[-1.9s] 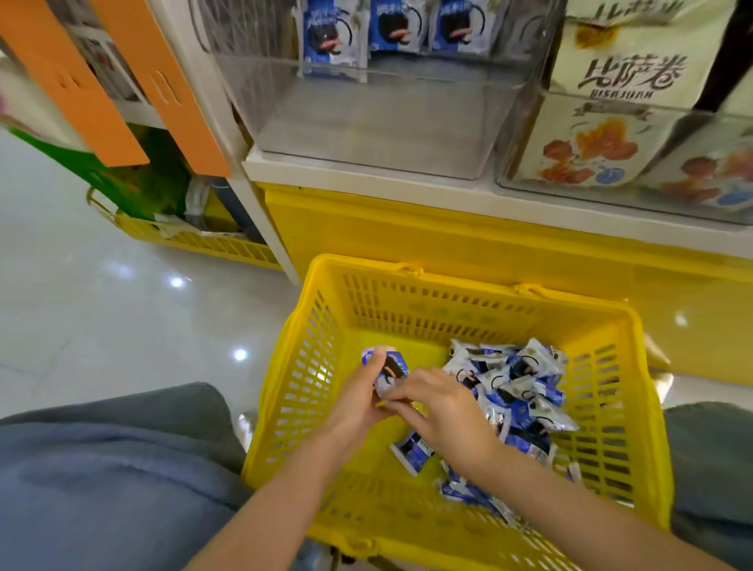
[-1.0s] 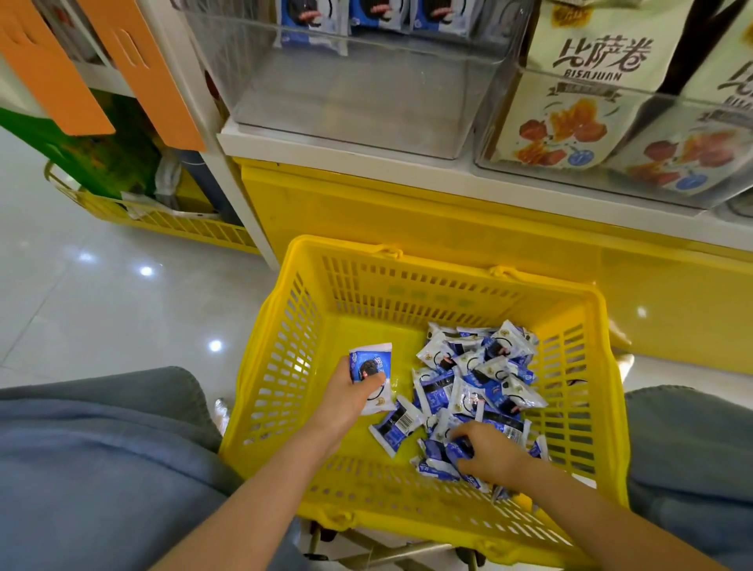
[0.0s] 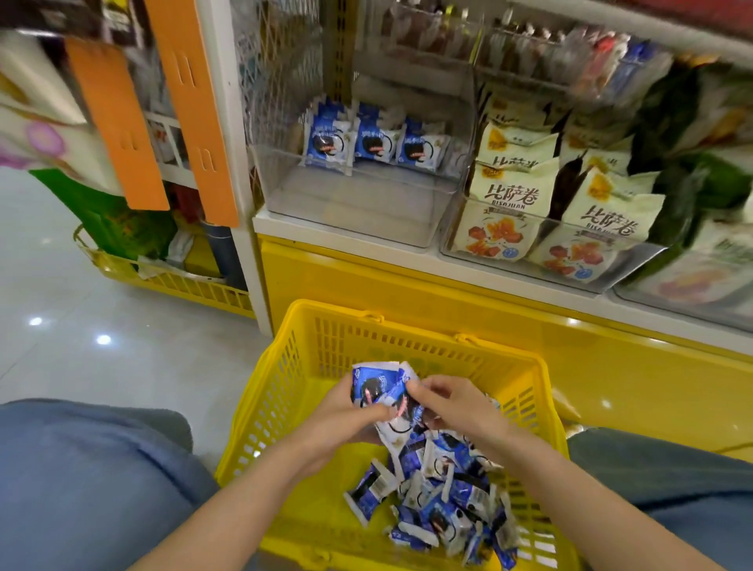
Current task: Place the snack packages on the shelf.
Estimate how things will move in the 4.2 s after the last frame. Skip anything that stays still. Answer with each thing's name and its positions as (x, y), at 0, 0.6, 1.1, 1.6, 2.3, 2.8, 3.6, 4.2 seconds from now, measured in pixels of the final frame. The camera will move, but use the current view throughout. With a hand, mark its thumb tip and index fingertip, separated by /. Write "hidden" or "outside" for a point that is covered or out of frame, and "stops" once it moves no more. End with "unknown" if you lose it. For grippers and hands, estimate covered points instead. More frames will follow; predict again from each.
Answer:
blue and white cookie packet: (373, 385) (328, 244) (258, 172) (272, 176) (345, 225) (374, 208) (386, 158) (369, 149)
blue and white cookie packet: (400, 406) (372, 200) (323, 152) stops
left hand: (399, 412)/(390, 377) (336, 227)/(334, 208) (250, 149)/(247, 136) (260, 155)/(256, 148) (320, 180)/(327, 180) (340, 165)/(355, 177) (315, 148)/(323, 168) (316, 155)/(327, 159)
right hand: (403, 381)/(404, 400) (372, 202)/(367, 198) (317, 152)/(324, 137) (318, 146)/(324, 130) (333, 194)/(330, 182) (364, 202)/(358, 172) (374, 152)/(378, 135) (356, 127)/(361, 100)

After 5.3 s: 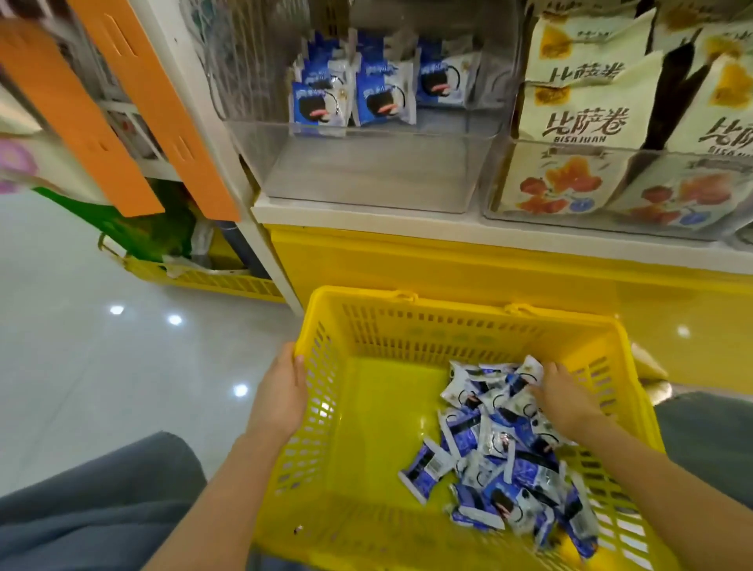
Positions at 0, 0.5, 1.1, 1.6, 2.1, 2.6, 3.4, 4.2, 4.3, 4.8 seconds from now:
blue and white cookie packet: (525, 377) (525, 371) (463, 412) (434, 403) (427, 417) (382, 328) (267, 193) (235, 155) (241, 155) (300, 176)
blue and white cookie packet: hidden hidden hidden (525, 419) (517, 414) (453, 322) (398, 48) (328, 113) (327, 112) (314, 114)
left hand: (301, 352)/(304, 351) (301, 359)/(295, 338) (479, 437)/(470, 402) (448, 415)/(437, 390) (444, 423)/(432, 395) (418, 322)/(419, 301) (284, 183)/(270, 153) (245, 140)/(224, 113) (262, 152)/(234, 122) (305, 183)/(305, 165)
right hand: (530, 383)/(541, 373) (525, 363)/(540, 374) (487, 388)/(476, 393) (525, 433)/(537, 407) (517, 392)/(538, 413) (490, 311)/(479, 313) (378, 39)/(386, 31) (310, 121)/(310, 87) (309, 106)/(307, 73) (300, 146)/(298, 120)

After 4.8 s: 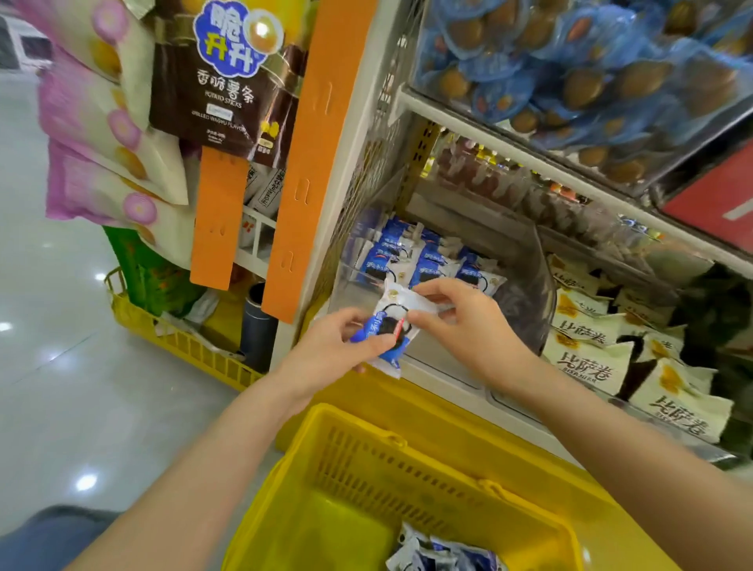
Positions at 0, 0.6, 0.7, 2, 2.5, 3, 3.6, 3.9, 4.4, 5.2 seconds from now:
blue and white cookie packet: (392, 327) (448, 295) (471, 265) (435, 285) stops
blue and white cookie packet: hidden hidden hidden hidden hidden (443, 569) (416, 555) (413, 565) (384, 548) (395, 554)
blue and white cookie packet: hidden hidden hidden hidden hidden hidden hidden hidden outside (433, 505)
left hand: (395, 334)/(392, 318) (428, 284)/(428, 253) (419, 266)/(418, 237) (400, 322)/(408, 300) (310, 449)/(295, 420) (303, 440)/(292, 458) (381, 482)/(367, 437) outside/(410, 561) outside/(393, 540) (404, 511)/(417, 525)
right hand: (403, 309)/(403, 290) (441, 303)/(441, 275) (468, 261)/(475, 242) (465, 395)/(468, 348) (436, 554)/(436, 527) (449, 569)/(437, 543) (427, 522)/(420, 523) (428, 533)/(422, 542) outside (440, 503)/(438, 500)

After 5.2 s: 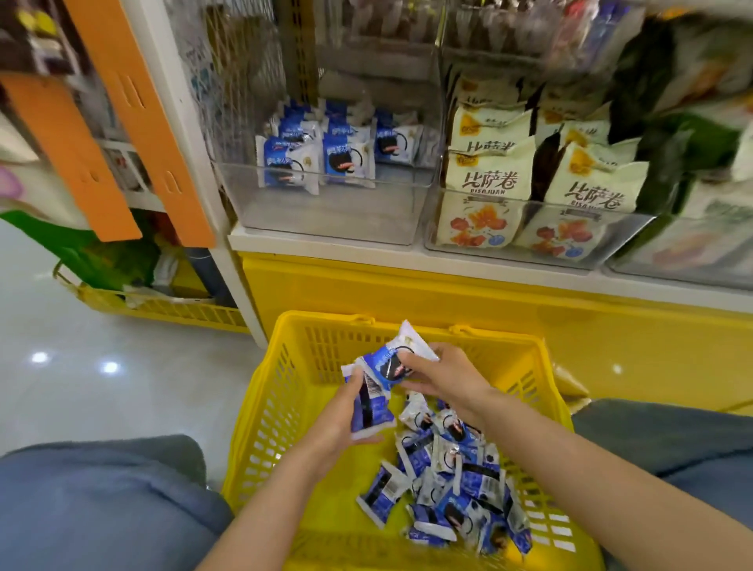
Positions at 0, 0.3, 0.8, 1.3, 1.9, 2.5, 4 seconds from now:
blue and white cookie packet: (368, 401) (355, 353) (310, 272) (292, 185) (287, 168) (296, 190) (345, 218)
blue and white cookie packet: (397, 357) (407, 366) (352, 310) (372, 117) (392, 146) hidden (314, 126)
left hand: (367, 368)/(385, 375) (371, 360)/(364, 341) (314, 281)/(305, 258) (264, 169)/(253, 143) (240, 148)/(231, 127) (245, 149)/(244, 138) (298, 190)/(297, 168)
right hand: (397, 352)/(404, 352) (397, 377)/(404, 335) (339, 312)/(341, 291) (368, 112)/(388, 90) (389, 156)/(389, 136) (297, 111)/(297, 104) (298, 222)/(289, 171)

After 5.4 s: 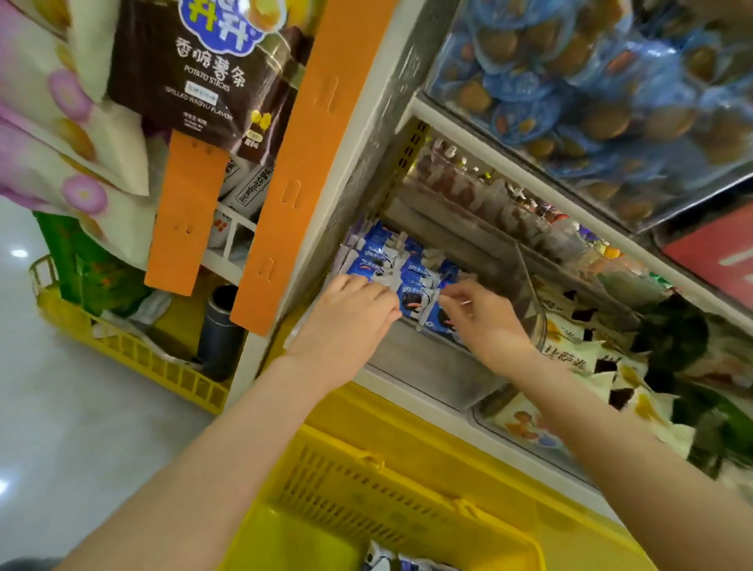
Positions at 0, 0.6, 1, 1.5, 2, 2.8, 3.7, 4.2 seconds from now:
blue and white cookie packet: hidden hidden hidden outside outside outside (404, 474) (357, 359)
blue and white cookie packet: hidden hidden hidden outside outside outside (412, 516) (374, 405)
blue and white cookie packet: hidden hidden hidden outside outside outside (481, 552) (497, 318)
left hand: (401, 307)/(401, 300) (412, 522)/(413, 501) outside outside outside outside (428, 506)/(423, 488) (393, 395)/(381, 368)
right hand: (439, 294)/(439, 289) outside/(444, 550) outside outside outside outside (489, 544)/(468, 538) (496, 307)/(496, 298)

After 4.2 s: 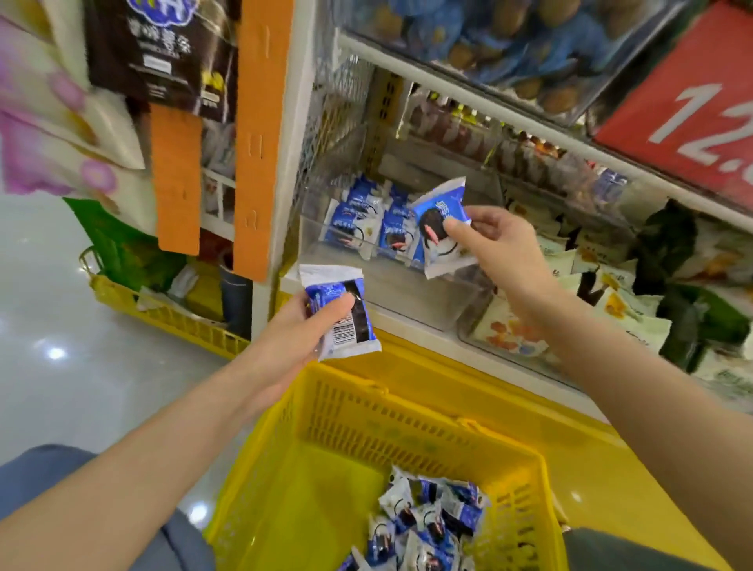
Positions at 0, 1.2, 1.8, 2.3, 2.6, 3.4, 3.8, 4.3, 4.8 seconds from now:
blue and white cookie packet: (324, 277) (262, 235) (326, 248) (375, 184) (347, 224) (334, 211) (324, 201) stops
blue and white cookie packet: (342, 314) (294, 261) (298, 274) (290, 254) (285, 253) (319, 228) (307, 250) (343, 284) (395, 213)
blue and white cookie packet: (444, 227) hidden hidden (305, 223) stops
left hand: (353, 300)/(352, 288) (290, 234)/(291, 232) (309, 244)/(307, 239) (284, 232)/(286, 228) (275, 233)/(274, 223) (302, 230)/(311, 221) (305, 241)/(312, 232) (346, 262)/(340, 245) (339, 232)/(351, 222)
right hand: (442, 218)/(447, 212) (304, 231)/(309, 218) (339, 234)/(327, 262) (376, 185)/(379, 184) (343, 229)/(350, 223) (318, 236)/(323, 213) (327, 248)/(327, 212) (346, 271)/(346, 268) (407, 200)/(412, 194)

